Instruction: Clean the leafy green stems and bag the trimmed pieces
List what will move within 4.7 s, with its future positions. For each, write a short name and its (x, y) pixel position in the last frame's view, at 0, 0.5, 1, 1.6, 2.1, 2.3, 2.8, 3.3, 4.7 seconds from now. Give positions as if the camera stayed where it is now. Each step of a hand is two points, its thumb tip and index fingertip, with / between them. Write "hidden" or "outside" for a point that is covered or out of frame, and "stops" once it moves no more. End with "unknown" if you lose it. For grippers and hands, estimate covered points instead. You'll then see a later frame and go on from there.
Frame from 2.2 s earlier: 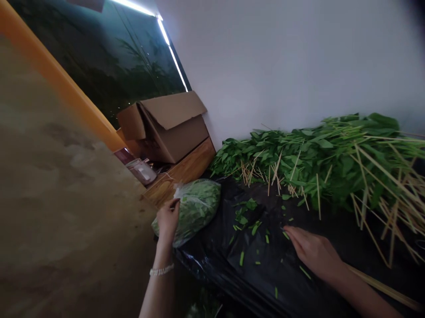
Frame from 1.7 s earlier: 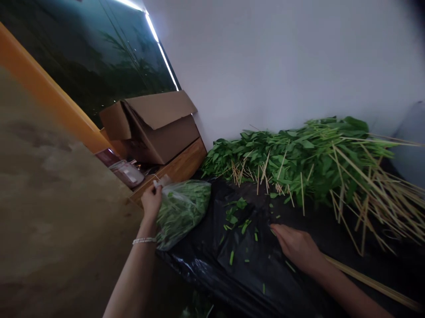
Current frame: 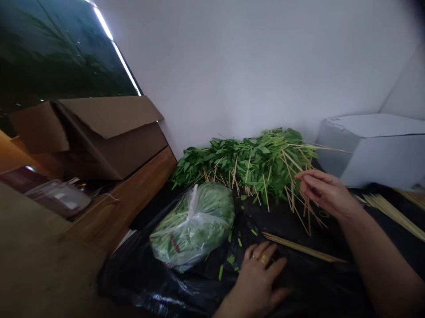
small bundle of bamboo skewers: (303, 248) (303, 248) (325, 254) (319, 246) (323, 223) (308, 215) (298, 248) (265, 272) (265, 272)
left hand: (288, 293)/(286, 259) (282, 278)/(284, 260) (297, 245)/(298, 244) (296, 238)/(296, 236) (292, 221)/(292, 222) (279, 218)/(279, 217) (263, 245)/(267, 233) (199, 288)/(205, 279) (182, 223)/(192, 219)
right hand: (304, 178)/(297, 176) (391, 195)/(377, 194) unknown

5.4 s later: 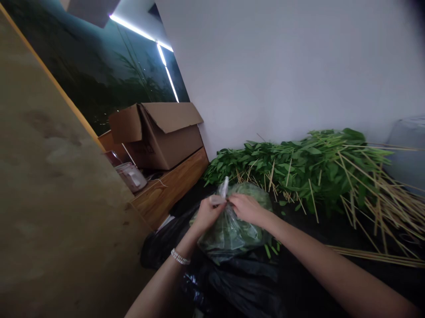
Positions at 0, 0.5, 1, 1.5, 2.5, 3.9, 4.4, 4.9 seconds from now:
clear plastic bag of greens: (234, 224) (231, 225) (232, 220) (236, 219) (236, 222) (198, 212) (197, 217) (200, 213)
left hand: (226, 204)/(228, 205) (212, 196)/(212, 195) (211, 196)/(209, 199) (228, 212)/(232, 204) (206, 222)/(206, 214) (167, 228)/(169, 203) (187, 249)/(192, 254) (181, 211)/(182, 200)
right hand: (234, 204)/(229, 204) (236, 195)/(234, 198) (254, 186)/(250, 190) (258, 188)/(251, 188) (273, 208)/(258, 189) (218, 176)/(215, 168) (213, 235)/(219, 235) (224, 238)/(226, 239)

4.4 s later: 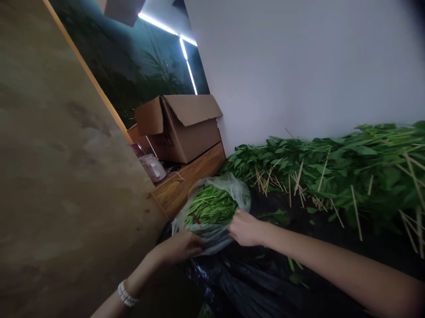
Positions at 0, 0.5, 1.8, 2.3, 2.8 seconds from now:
dark red twist tie: (195, 218) (195, 218) (195, 218) (197, 228) (199, 227)
left hand: (202, 244)/(207, 249) (196, 204)/(198, 193) (201, 241)/(204, 241) (195, 246)/(199, 244) (192, 241)/(196, 237)
right hand: (228, 233)/(235, 234) (240, 238)/(242, 239) (225, 248)/(222, 250) (210, 232)/(210, 226) (208, 219)/(213, 214)

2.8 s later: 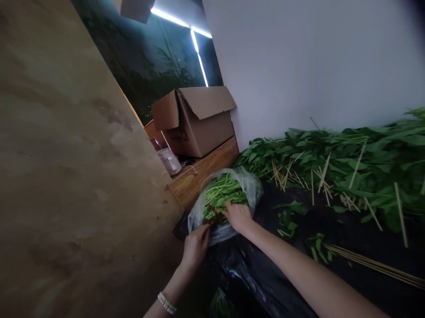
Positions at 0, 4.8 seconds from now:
dark red twist tie: (215, 218) (206, 214)
left hand: (208, 231)/(213, 227) (205, 221)/(203, 222)

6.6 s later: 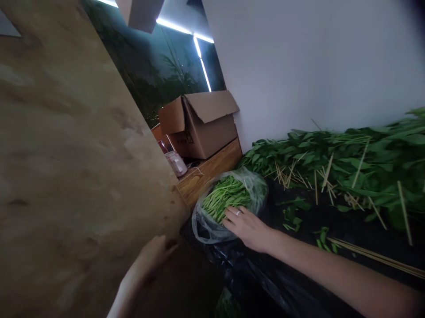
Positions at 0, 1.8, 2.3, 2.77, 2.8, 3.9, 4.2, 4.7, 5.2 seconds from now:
handful of leafy green stems: (224, 193) (221, 177) (199, 161) (297, 207) (302, 212) (320, 223) stops
single leafy green stem: hidden hidden hidden hidden hidden (348, 187) (351, 189) (356, 196) (362, 197)
left hand: (178, 241)/(177, 248) (202, 168)/(199, 170) (171, 142)/(164, 146) (292, 230)/(283, 203) (304, 242)/(294, 210) (280, 187)/(280, 183) (289, 193)/(291, 191) (291, 177)/(293, 176) (320, 195)/(321, 195)
right hand: (237, 227)/(225, 222) (334, 262)/(305, 253) (298, 245)/(288, 247) (350, 248)/(341, 249) (350, 248)/(341, 249) (404, 203)/(393, 200) (418, 206)/(406, 200) (407, 207)/(398, 202) (404, 207)/(392, 202)

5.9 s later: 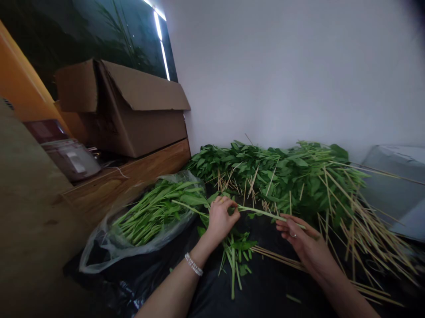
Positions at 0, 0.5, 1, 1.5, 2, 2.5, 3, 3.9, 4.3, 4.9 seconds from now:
single leafy green stem: (263, 213) (265, 200) (264, 209) (264, 213) (264, 214) (269, 205) (263, 211) (259, 218) (266, 210) (260, 222)
left hand: (235, 209)/(238, 208) (212, 191)/(214, 192) (237, 202)/(236, 194) (242, 210)/(244, 207) (238, 214)/(243, 213) (214, 190)/(216, 192) (223, 194)/(228, 195) (241, 219)/(244, 218) (221, 198)/(226, 200) (248, 215)/(249, 213)
right hand: (287, 218)/(282, 215) (297, 215)/(294, 211) (290, 221)/(284, 214) (286, 222)/(280, 215) (283, 222)/(276, 216) (296, 217)/(290, 212) (285, 220)/(279, 216) (276, 225)/(269, 221) (286, 220)/(280, 216) (274, 230)/(267, 226)

